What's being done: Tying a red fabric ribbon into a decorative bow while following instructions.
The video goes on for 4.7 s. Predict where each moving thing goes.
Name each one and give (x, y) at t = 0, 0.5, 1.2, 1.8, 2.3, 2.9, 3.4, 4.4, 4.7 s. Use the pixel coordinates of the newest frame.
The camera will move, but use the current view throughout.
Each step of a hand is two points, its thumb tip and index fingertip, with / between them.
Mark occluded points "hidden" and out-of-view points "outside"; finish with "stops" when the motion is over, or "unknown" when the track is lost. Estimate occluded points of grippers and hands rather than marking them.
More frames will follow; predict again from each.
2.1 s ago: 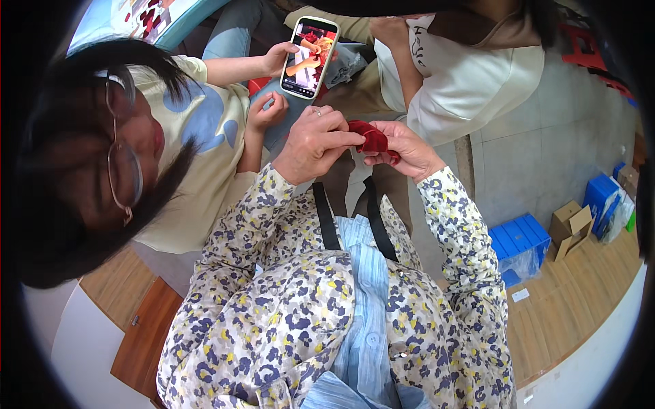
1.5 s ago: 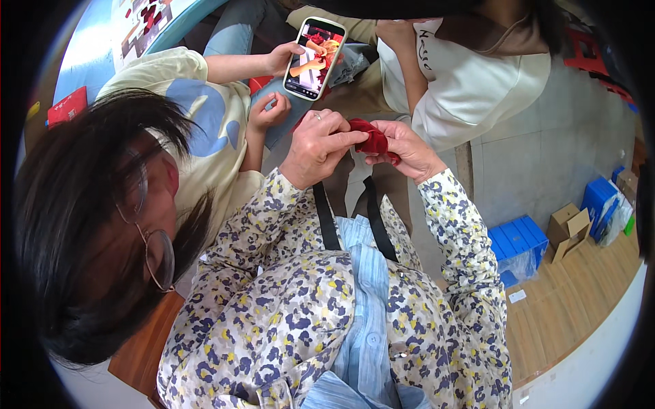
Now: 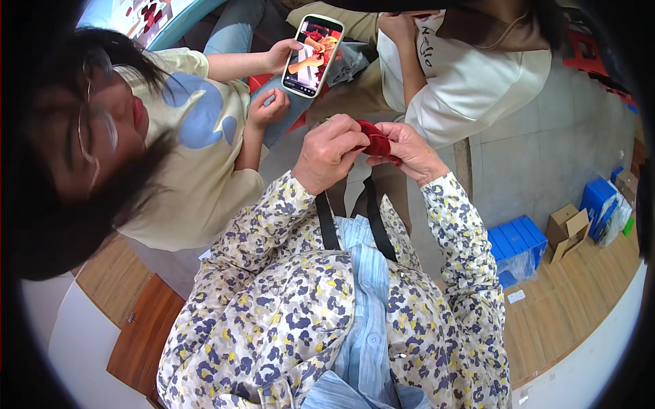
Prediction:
red velvet ribbon: (377, 142) (375, 141) (378, 141) (370, 138) (366, 128) (376, 123) (376, 125) (372, 125) (369, 128)
left hand: (359, 146)/(364, 139) (356, 148)/(363, 141) (358, 144)/(361, 138) (362, 146)/(360, 137) (357, 135)/(354, 132) (369, 132)/(367, 125) (362, 130)/(360, 126) (362, 134)/(358, 129) (364, 138)/(353, 128)
right hand: (372, 139)/(364, 137) (371, 137)/(362, 134) (374, 140)/(366, 135) (364, 143)/(363, 138) (360, 133)/(359, 127) (371, 128)/(368, 120) (370, 129)/(367, 120) (367, 132)/(364, 121) (364, 136)/(362, 124)

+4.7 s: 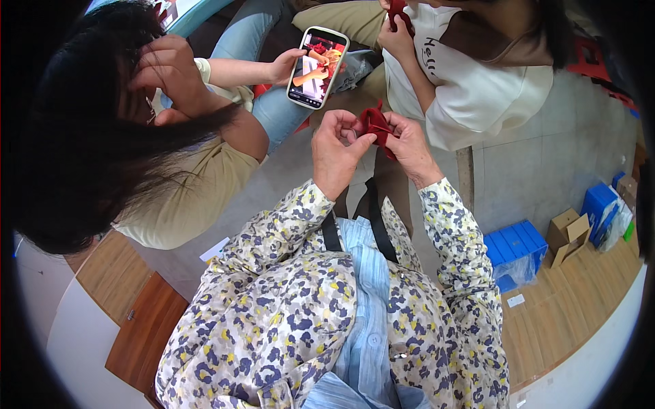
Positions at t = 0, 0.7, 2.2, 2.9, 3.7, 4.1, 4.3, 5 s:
red velvet ribbon: (376, 126) (374, 125) (380, 119) (378, 125) (365, 120) (362, 124) (364, 121) (365, 126)
left hand: (372, 136)/(360, 126) (367, 136)/(365, 128) (372, 131)/(369, 125) (369, 136)/(368, 133) (355, 127)/(351, 121) (350, 131)/(346, 125) (353, 131)/(349, 124) (352, 139)/(348, 129)

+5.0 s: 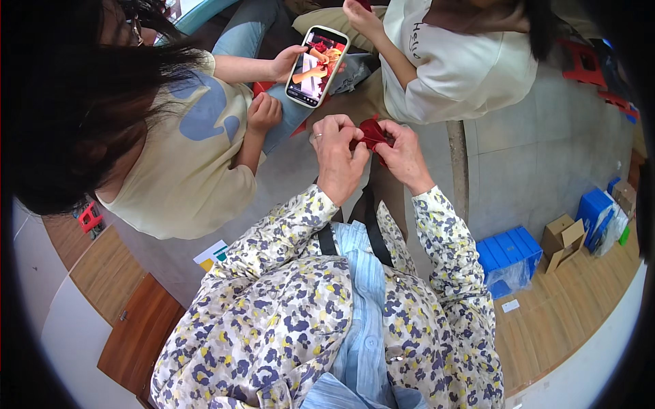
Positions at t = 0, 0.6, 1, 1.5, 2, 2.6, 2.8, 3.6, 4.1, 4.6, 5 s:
red velvet ribbon: (372, 134) (385, 132) (380, 135) (389, 136) (372, 156) (372, 158) (373, 158) (377, 148) (373, 147) (368, 144) (374, 150)
left hand: (360, 145)/(357, 136) (386, 144)/(381, 140) (379, 148)/(372, 140) (383, 148)/(382, 140) (356, 143)/(359, 139) (361, 156)/(364, 150) (364, 157)/(366, 149) (371, 148)/(382, 142) (368, 144)/(378, 134) (366, 139)/(377, 134) (371, 143)/(382, 142)
right hand: (376, 145)/(370, 135) (390, 140)/(384, 130) (380, 142)/(377, 134) (384, 141)/(384, 135) (372, 158)/(371, 153) (370, 158)/(368, 152) (371, 159)/(370, 152) (385, 146)/(394, 143) (380, 145)/(387, 138) (381, 142)/(388, 138) (380, 148)/(385, 141)

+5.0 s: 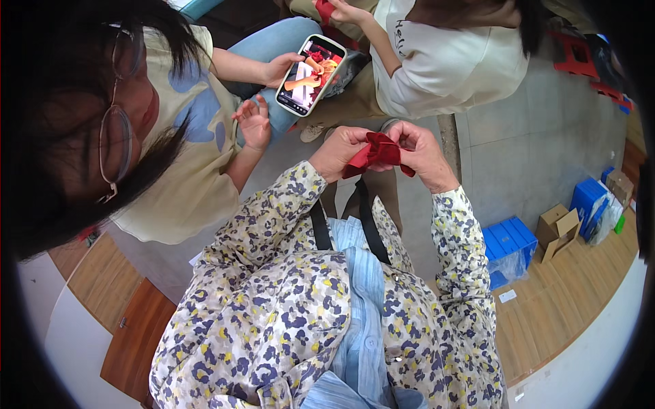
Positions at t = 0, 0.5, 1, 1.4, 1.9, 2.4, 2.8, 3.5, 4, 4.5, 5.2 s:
red velvet ribbon: (379, 151) (367, 153) (360, 150) (362, 149) (366, 145) (372, 142) (379, 145) (383, 152) (371, 153) (371, 162) (371, 167)
left hand: (375, 144)/(387, 143) (366, 144)/(376, 144) (361, 142)/(369, 139) (366, 145)/(370, 138) (373, 143)/(372, 135) (381, 147)/(380, 135) (385, 146)/(385, 138) (377, 152)/(383, 141) (369, 150)/(373, 145) (370, 161)/(374, 156) (372, 166)/(374, 163)
right hand: (385, 150)/(391, 143) (384, 154)/(387, 136) (380, 160)/(377, 151) (377, 158)/(372, 152) (379, 154)/(373, 144) (383, 151)/(378, 139) (389, 153)/(384, 146) (384, 155)/(392, 151) (387, 160)/(379, 154) (383, 166)/(374, 160) (376, 174)/(373, 173)

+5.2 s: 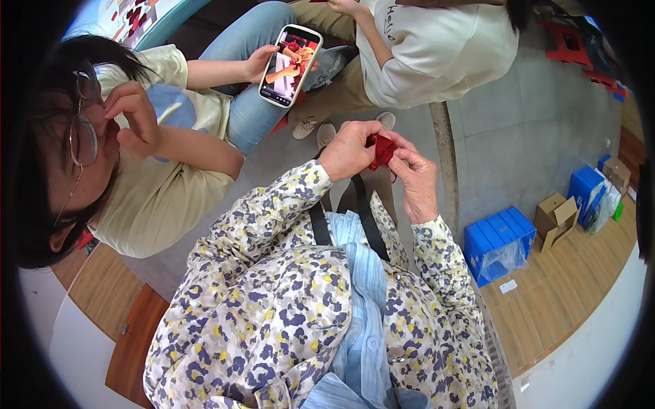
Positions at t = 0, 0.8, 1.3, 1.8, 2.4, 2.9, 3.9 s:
red velvet ribbon: (383, 150) (388, 144) (395, 147) (396, 152) (392, 154) (399, 158) (384, 161)
left hand: (384, 150)/(386, 146) (394, 144)/(394, 136) (403, 149)/(401, 141) (401, 154)/(400, 148) (389, 152)/(391, 148) (392, 159)/(396, 151) (384, 160)/(387, 156)
right hand: (389, 157)/(386, 156) (416, 150)/(420, 151) (408, 158)/(402, 150) (402, 161)/(396, 155) (395, 163)/(398, 160) (400, 160)/(408, 160) (390, 166)/(386, 159)

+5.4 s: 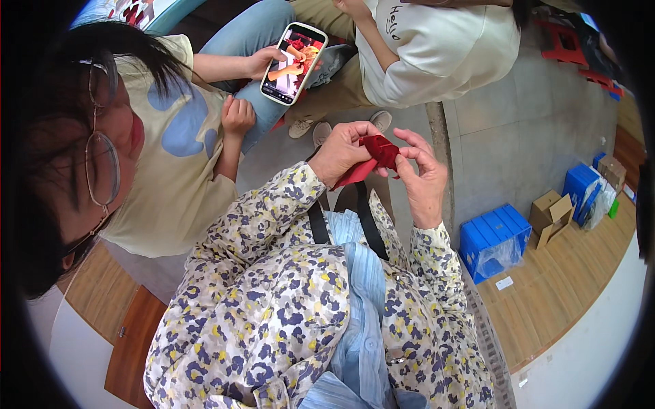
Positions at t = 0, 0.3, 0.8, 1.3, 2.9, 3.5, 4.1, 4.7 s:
red velvet ribbon: (378, 153) (372, 159) (366, 158) (370, 142) (397, 145) (388, 147) (372, 132) (377, 128)
left hand: (382, 152)/(386, 145) (376, 158)/(382, 154) (370, 158)/(376, 154) (374, 146)/(378, 136) (397, 147)/(404, 143) (384, 149)/(394, 146) (368, 134)/(378, 120) (375, 129)/(386, 120)
right hand: (397, 159)/(398, 156) (393, 165)/(391, 165) (395, 154)/(396, 155) (380, 159)/(388, 156) (419, 157)/(413, 159) (411, 152)/(404, 154) (371, 155)/(366, 149) (393, 153)/(388, 155)

